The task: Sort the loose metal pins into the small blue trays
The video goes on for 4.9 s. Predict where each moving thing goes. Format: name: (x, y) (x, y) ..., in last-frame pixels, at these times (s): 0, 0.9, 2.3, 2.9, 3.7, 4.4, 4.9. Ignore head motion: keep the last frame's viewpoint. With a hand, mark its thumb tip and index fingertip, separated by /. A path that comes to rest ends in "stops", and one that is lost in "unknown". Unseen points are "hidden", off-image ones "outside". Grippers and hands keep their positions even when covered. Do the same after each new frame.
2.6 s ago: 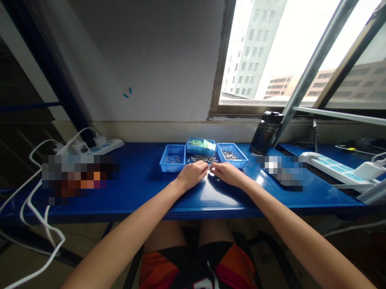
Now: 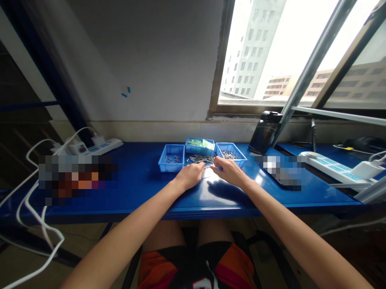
small metal pin: (210, 166) (219, 171) (208, 168) (211, 167) (211, 167) hidden hidden
right hand: (213, 167)/(215, 168) (215, 175)/(230, 178) (211, 170)/(211, 173) (212, 168)/(213, 171) (213, 172)/(210, 170) (223, 157)/(224, 147) (212, 168)/(208, 163)

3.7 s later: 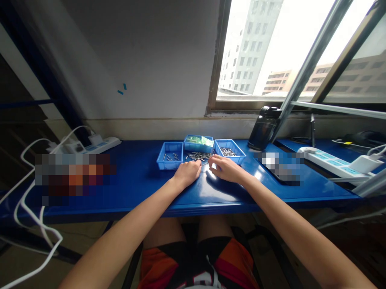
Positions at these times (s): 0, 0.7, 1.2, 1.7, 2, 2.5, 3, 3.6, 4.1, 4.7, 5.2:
right hand: (212, 169)/(209, 167) (221, 154)/(223, 144) (211, 165)/(207, 160) (211, 164)/(208, 163) (210, 164)/(208, 163) (212, 163)/(208, 162) (209, 168)/(205, 170) (208, 167)/(207, 168) (208, 166)/(206, 168) (209, 167)/(207, 167) (211, 166)/(209, 169)

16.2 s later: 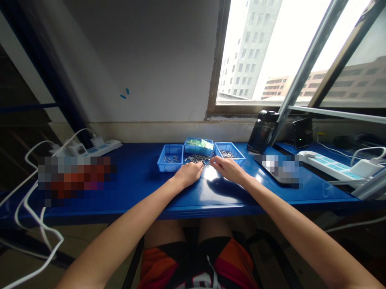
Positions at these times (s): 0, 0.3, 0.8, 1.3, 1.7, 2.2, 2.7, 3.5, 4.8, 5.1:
right hand: (212, 165)/(210, 164) (212, 163)/(211, 163) (216, 159)/(216, 160) (215, 161)/(214, 161) (213, 171)/(211, 172) (213, 171)/(211, 173) (210, 170)/(208, 171) (211, 166)/(210, 168) stops

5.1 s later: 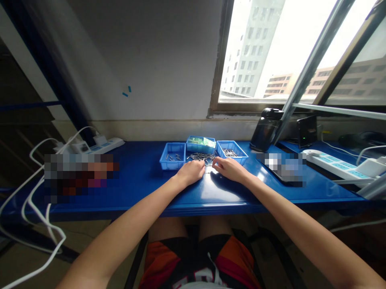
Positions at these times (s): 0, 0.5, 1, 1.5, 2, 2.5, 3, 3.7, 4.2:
left hand: (205, 168)/(203, 169) (209, 167)/(208, 166) (208, 171)/(208, 169) (206, 168)/(204, 169) (209, 166)/(208, 166) (208, 167)/(209, 166) (204, 170)/(205, 170) (210, 166)/(212, 166) (207, 169)/(207, 169)

